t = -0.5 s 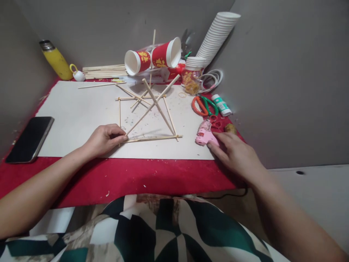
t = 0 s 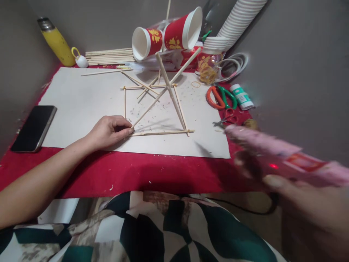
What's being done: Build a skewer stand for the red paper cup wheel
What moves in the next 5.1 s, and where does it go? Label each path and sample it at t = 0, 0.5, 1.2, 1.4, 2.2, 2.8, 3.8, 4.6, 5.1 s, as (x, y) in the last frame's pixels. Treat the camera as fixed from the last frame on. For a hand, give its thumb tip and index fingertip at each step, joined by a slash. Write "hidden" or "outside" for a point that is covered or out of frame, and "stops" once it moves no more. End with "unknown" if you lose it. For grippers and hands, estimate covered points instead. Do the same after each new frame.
pink hot glue gun: (284, 156) (161, 151) (162, 152) (161, 150) (155, 141) (170, 160) (175, 167) stops
crossed pair of wooden skewers: (168, 86) (174, 88) (176, 90) (178, 90) (176, 91) (178, 90) (177, 92) stops
left hand: (133, 131)/(132, 133) (131, 134)/(132, 137) (133, 133)/(130, 139) (134, 133)/(130, 138) (132, 133)/(135, 136) (132, 132)/(134, 136) (124, 140)/(128, 137) (125, 139)/(125, 141) (127, 140)/(129, 139)
right hand: (255, 164)/(241, 134) (163, 162)/(152, 151) (166, 163)/(155, 153) unknown

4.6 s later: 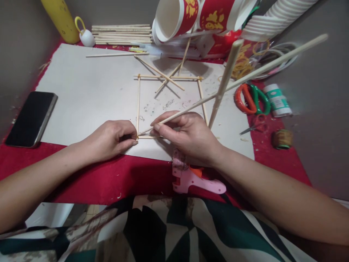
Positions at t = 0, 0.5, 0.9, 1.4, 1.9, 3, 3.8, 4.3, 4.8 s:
crossed pair of wooden skewers: (220, 92) (220, 92) (221, 93) (220, 96) (216, 94) (219, 94) (223, 99) (231, 118) (228, 116)
left hand: (137, 142)/(135, 143) (139, 143)/(140, 141) (139, 142)/(138, 142) (138, 134)/(139, 129) (137, 143)/(136, 138) (139, 141)/(140, 142) (141, 121)/(141, 117) (138, 122)/(141, 121) (139, 124)/(143, 124)
right hand: (156, 127)/(152, 132) (157, 127)/(153, 133) (158, 127)/(153, 133) (157, 127)/(151, 133) (159, 127)/(152, 133) (158, 127)/(153, 134) (153, 133)/(148, 136) (147, 140)/(149, 144) (147, 139)/(148, 144)

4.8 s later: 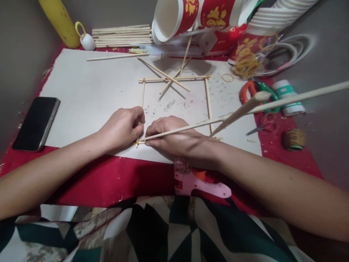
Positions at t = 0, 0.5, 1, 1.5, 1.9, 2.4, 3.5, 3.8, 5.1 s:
pink hot glue gun: (195, 183) (195, 183) (195, 183) (190, 177) (255, 191) (187, 162) (171, 154) (166, 152) (170, 151)
crossed pair of wooden skewers: (232, 117) (234, 122) (214, 93) (210, 85) (212, 85) (218, 84) (186, 106) (203, 90) (207, 84)
left hand: (139, 127)/(144, 126) (147, 142)/(143, 140) (151, 137)/(150, 139) (152, 138)/(149, 138) (153, 135)/(150, 136) (153, 135)/(155, 136) (150, 140)/(152, 142) (151, 138)/(154, 138) (151, 138)/(155, 137)
right hand: (148, 142)/(149, 147) (148, 141)/(149, 139) (182, 158)/(174, 153) (206, 191)/(200, 171) (238, 209)/(221, 180) (186, 174)/(170, 165) unknown

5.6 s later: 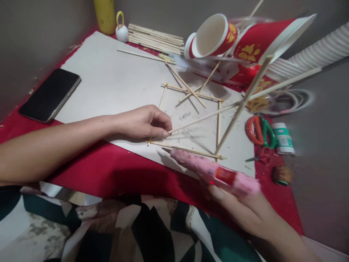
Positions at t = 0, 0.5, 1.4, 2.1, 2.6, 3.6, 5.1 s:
pink hot glue gun: (215, 172) (287, 165) (252, 162) stops
crossed pair of wooden skewers: (243, 102) (255, 101) (264, 114) (259, 125) (262, 129) (303, 122) (303, 122)
left hand: (167, 139)/(169, 139) (170, 138)/(167, 139) (165, 141)/(167, 143) (153, 127)/(156, 128) (153, 128)/(156, 128) (158, 117)/(153, 117) (158, 100)/(152, 106)
right hand: (204, 187)/(183, 160) (266, 166)/(269, 172) (172, 129)/(167, 129) (169, 133)/(166, 142) (169, 134)/(165, 141) (279, 175)/(263, 168) (224, 121)/(219, 118)

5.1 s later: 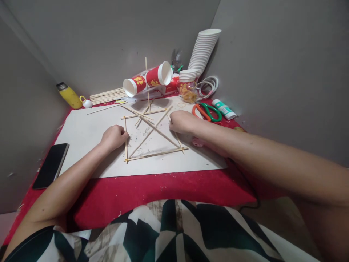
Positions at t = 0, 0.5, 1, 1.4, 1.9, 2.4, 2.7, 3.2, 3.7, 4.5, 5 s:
crossed pair of wooden skewers: (142, 116) (142, 116) (142, 116) (141, 114) (143, 111) (124, 84) (133, 78) (148, 84) (144, 88) stops
left hand: (126, 134)/(125, 139) (126, 134)/(123, 138) (124, 122)/(125, 120) (138, 116)/(141, 112) (139, 113)/(142, 112) (127, 89)/(130, 87) (135, 84)/(136, 87) (137, 106)/(136, 110) (135, 109)/(133, 111) (133, 110)/(131, 112) (131, 116)/(129, 118)
right hand: (174, 125)/(173, 123) (174, 120)/(175, 118) (175, 116)/(175, 117) (167, 115)/(168, 115) (162, 114)/(162, 114) (158, 108)/(156, 109) (152, 103)/(156, 111) (160, 107)/(163, 111) (159, 107)/(159, 109) (161, 108)/(160, 110) (162, 109)/(162, 111)

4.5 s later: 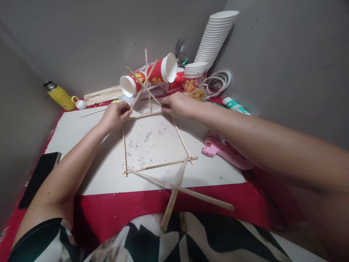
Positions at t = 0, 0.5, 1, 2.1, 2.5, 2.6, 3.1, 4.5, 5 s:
crossed pair of wooden skewers: (176, 187) (176, 187) (176, 187) (155, 131) (152, 124) (151, 125) (155, 130) (149, 116) (149, 116)
crossed pair of wooden skewers: (144, 86) (144, 86) (146, 88) (144, 90) stops
left hand: (131, 113)/(129, 116) (129, 120)/(127, 121) (130, 136)/(134, 129) (159, 137)/(162, 138) (159, 133)/(158, 136) (158, 135)/(158, 135) (149, 152)/(162, 137) (167, 107)/(166, 108) (166, 106)/(165, 107)
right hand: (164, 110)/(163, 112) (164, 111)/(164, 113) (165, 112)/(165, 113) (166, 112)/(166, 113) (165, 113)/(166, 115) (165, 113)/(166, 115) (165, 112)/(166, 115) (177, 103)/(174, 101) (225, 155)/(227, 147)

